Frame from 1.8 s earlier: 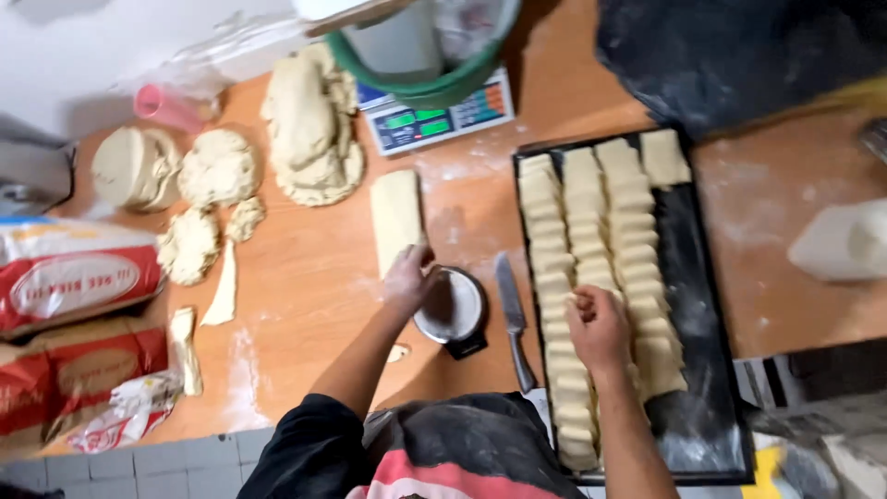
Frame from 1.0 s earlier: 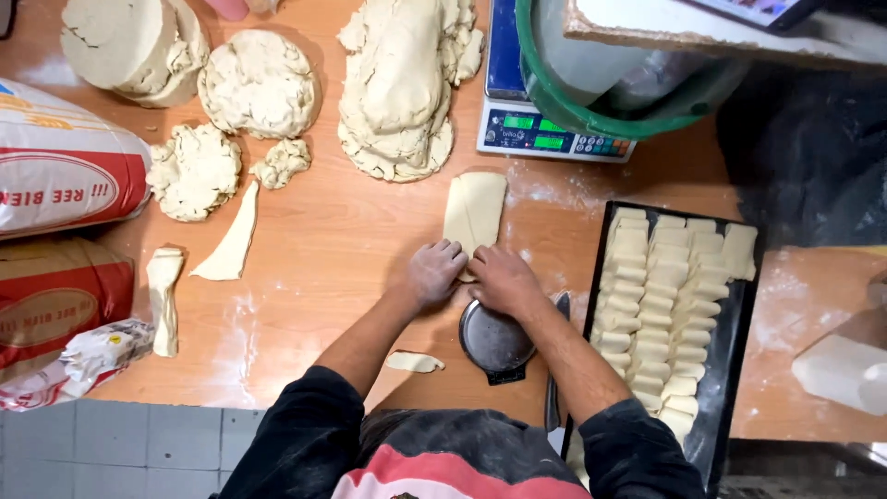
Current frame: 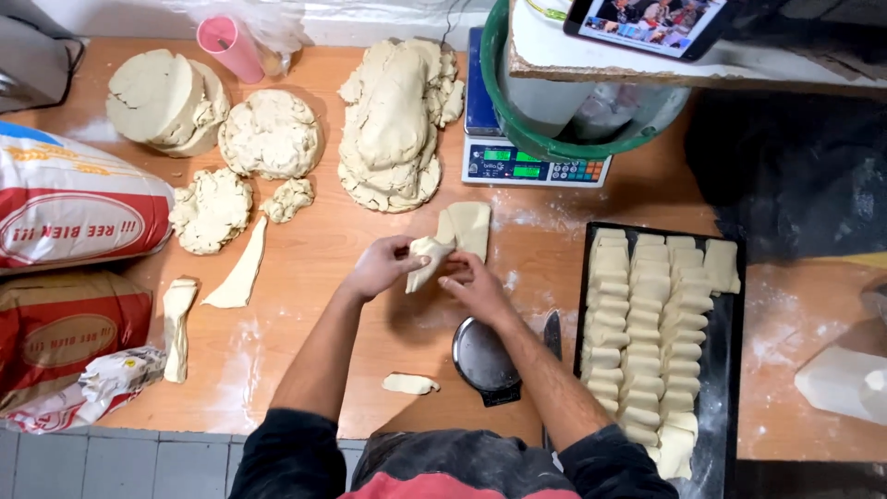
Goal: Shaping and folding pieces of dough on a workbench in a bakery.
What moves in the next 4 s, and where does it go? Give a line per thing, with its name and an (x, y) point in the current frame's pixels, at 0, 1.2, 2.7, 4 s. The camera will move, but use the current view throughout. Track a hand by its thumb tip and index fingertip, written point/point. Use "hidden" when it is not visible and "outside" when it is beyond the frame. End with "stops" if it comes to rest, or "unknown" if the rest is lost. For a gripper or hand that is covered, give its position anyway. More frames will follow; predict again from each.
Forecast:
dough triangle: (427, 261) (425, 332) (483, 430) (520, 428)
dough triangle: (427, 261) (416, 309) (430, 382) (430, 382)
left hand: (427, 262)/(425, 251) (417, 346)/(419, 334) (530, 461)/(539, 421) (520, 370)/(502, 386)
right hand: (442, 282)/(452, 258) (427, 344)/(423, 333) (481, 420)/(479, 369) (518, 422)/(516, 416)

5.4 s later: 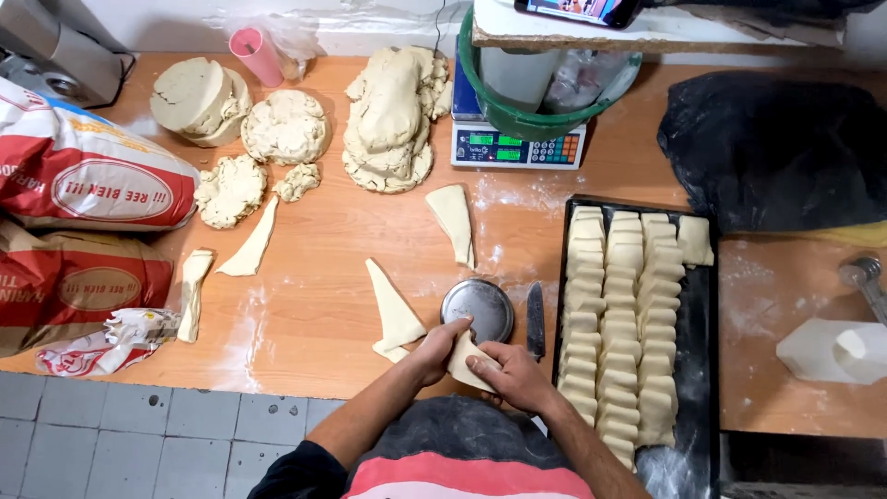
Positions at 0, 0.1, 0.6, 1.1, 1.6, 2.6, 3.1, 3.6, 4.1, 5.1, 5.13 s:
dough triangle: (470, 362) (467, 363) (464, 346) (483, 333) (477, 335) (482, 334) (486, 333) (489, 332) (485, 328) (481, 316) (481, 316)
left hand: (468, 317)/(475, 336) (468, 315)/(471, 331) (429, 290)/(425, 316) (446, 286)/(437, 300) (439, 289)/(433, 301) (439, 292)/(432, 299) (438, 288)/(430, 301) (443, 288)/(436, 296) (455, 304)/(442, 302) (410, 368)/(415, 354) (411, 366)/(414, 354)
right hand: (469, 361)/(468, 371) (467, 362)/(465, 371) (503, 359)/(509, 371) (535, 347)/(538, 362) (533, 349)/(535, 361) (543, 346)/(542, 356) (553, 351)/(546, 354) (554, 347)/(548, 352) (533, 339)/(528, 345) (509, 326)/(530, 312) (514, 327)/(533, 314)

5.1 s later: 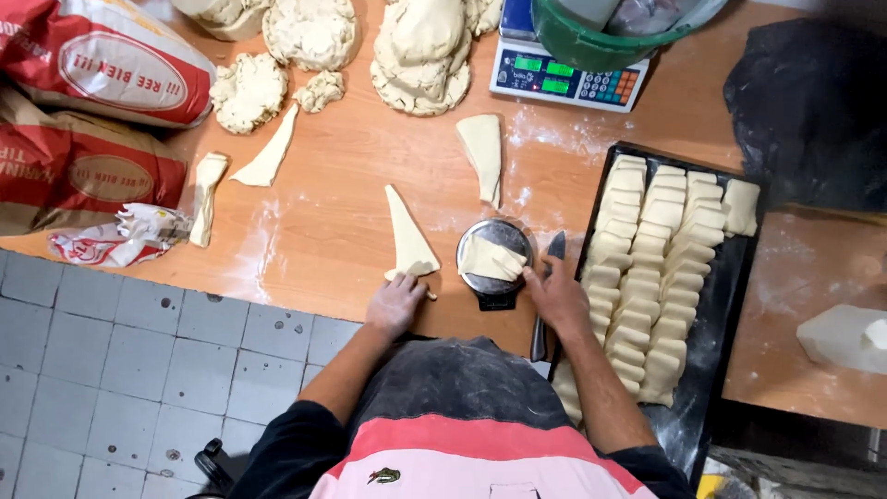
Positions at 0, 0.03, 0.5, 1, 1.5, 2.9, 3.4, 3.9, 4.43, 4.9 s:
dough triangle: (491, 259) (491, 259) (491, 259) (491, 259) (491, 259) (491, 259) (491, 259) (491, 259) (490, 267) (517, 271)
small oblong dough scrap: (407, 280) (409, 280) (408, 276) (431, 281) (441, 295) (429, 298) (442, 291) (438, 291) (427, 301) (417, 309)
left hand: (416, 300)/(421, 287) (416, 299)/(421, 287) (413, 266)/(409, 261) (437, 279)/(433, 276) (450, 300)/(442, 281) (510, 319)/(513, 310) (438, 299)/(440, 292) (446, 314)/(443, 296) (464, 268)/(469, 252) (474, 267)/(473, 253)
right hand: (525, 271)/(548, 260) (529, 273)/(551, 263) (562, 286)/(563, 281) (555, 294)/(556, 286) (533, 287)/(541, 278) (515, 315)/(509, 308) (547, 286)/(546, 286) (542, 284)/(544, 281) (501, 278)/(514, 268) (561, 298)/(569, 292)

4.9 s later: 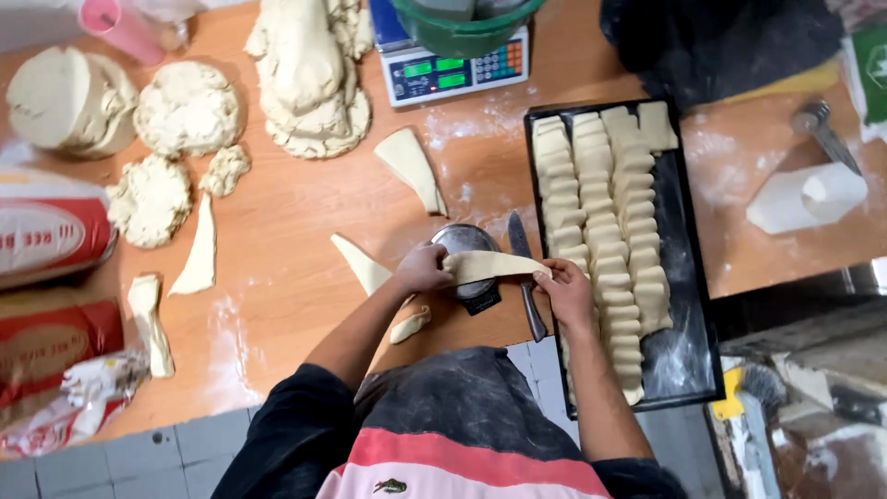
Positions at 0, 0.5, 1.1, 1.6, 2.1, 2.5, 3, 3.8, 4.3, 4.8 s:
dough triangle: (488, 265) (563, 304) (678, 341) (661, 361) (661, 361) (661, 361) (661, 361) (661, 361) hidden hidden
dough triangle: (364, 266) (364, 266) (364, 266) (364, 266) (380, 291) (353, 286) (383, 282) (468, 311) (489, 286) (461, 275)
left hand: (447, 276)/(441, 264) (547, 296)/(553, 286) (665, 326)/(681, 304) (604, 290)/(608, 270) (400, 339)/(384, 319) (354, 315)/(347, 308) (378, 311)/(386, 290) (442, 270)/(459, 285) (441, 258)/(432, 267) (424, 334)/(406, 316)
right hand: (537, 275)/(542, 266) (560, 309)/(570, 301) (683, 357)/(686, 354) (660, 322)/(676, 315) (453, 317)/(453, 306) (377, 314)/(374, 301) (382, 310)/(396, 259) (486, 311)/(484, 315) (552, 291)/(560, 299) (505, 275)/(512, 263)

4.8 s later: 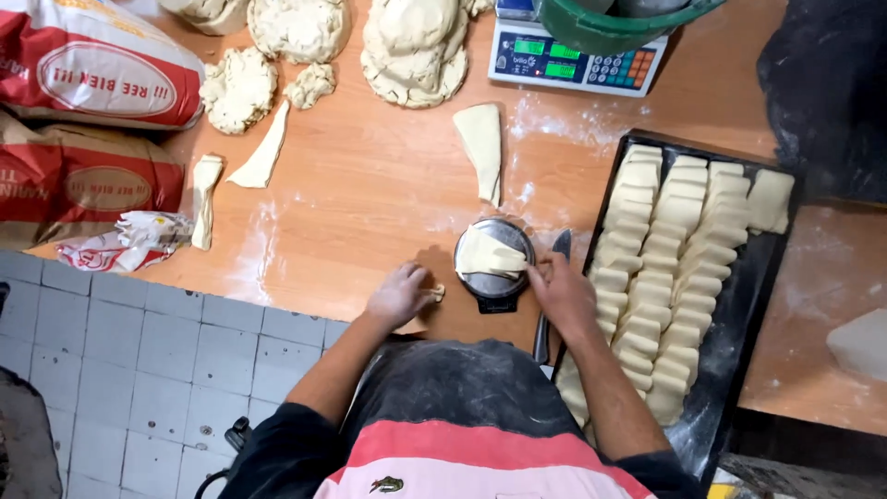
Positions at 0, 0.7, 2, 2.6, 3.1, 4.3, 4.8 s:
small oblong dough scrap: (431, 292) (457, 331) (393, 295) stops
kitchen knife: (552, 288) (552, 288) (552, 288) (552, 288) (552, 288) (548, 292) (462, 283)
left hand: (433, 292)/(423, 269) (450, 337)/(451, 330) (507, 288)/(515, 262) (514, 304)/(516, 260) (472, 354)/(471, 350) (437, 298)/(435, 290) (438, 272)/(449, 246)
right hand: (529, 270)/(540, 261) (464, 329)/(461, 321) (515, 278)/(523, 263) (548, 306)/(548, 304) (475, 366)/(487, 353) (526, 332)/(553, 306) (456, 301)/(472, 299)

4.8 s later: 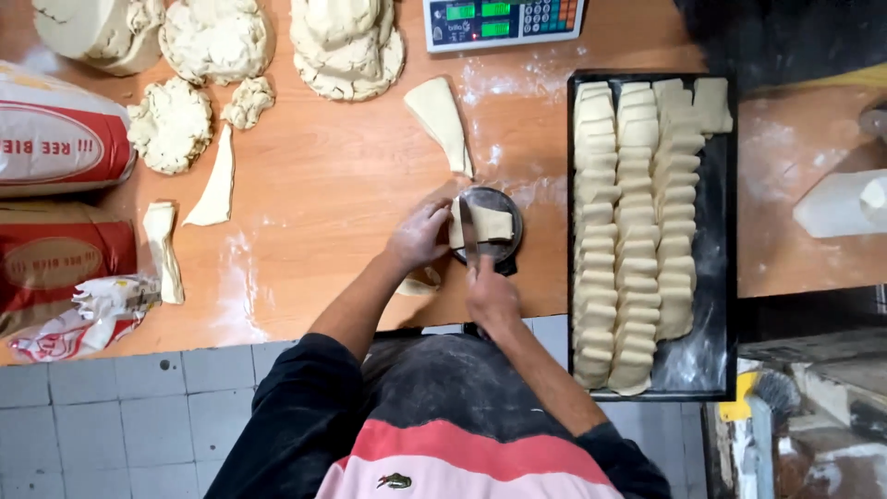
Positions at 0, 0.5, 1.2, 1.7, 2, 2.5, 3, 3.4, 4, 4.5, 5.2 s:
dough triangle: (481, 225) (471, 221) (466, 218) (485, 208) (485, 208) (485, 208) (485, 208) (499, 210) (535, 228) (667, 330) (738, 319)
kitchen knife: (470, 249) (450, 242) (449, 233) (458, 250) (494, 247) (562, 201) (535, 213) (552, 213) stops
left hand: (446, 243)/(450, 215) (438, 234)/(441, 211) (439, 236)/(438, 221) (428, 206)/(424, 205) (417, 218)/(410, 216) (407, 245)/(417, 231) (435, 255)/(433, 251) (468, 213)/(480, 184) (496, 218)/(497, 202) (617, 275)/(618, 292) (698, 299)/(712, 279)
right hand: (472, 266)/(485, 261) (447, 272)/(464, 256) (449, 261)/(459, 252) (454, 257)/(463, 250) (482, 260)/(486, 244) (547, 227)/(566, 197) (525, 235)/(531, 211) (500, 225)/(509, 211) (603, 256)/(605, 251) (636, 329)/(649, 319) (684, 331)/(704, 328)

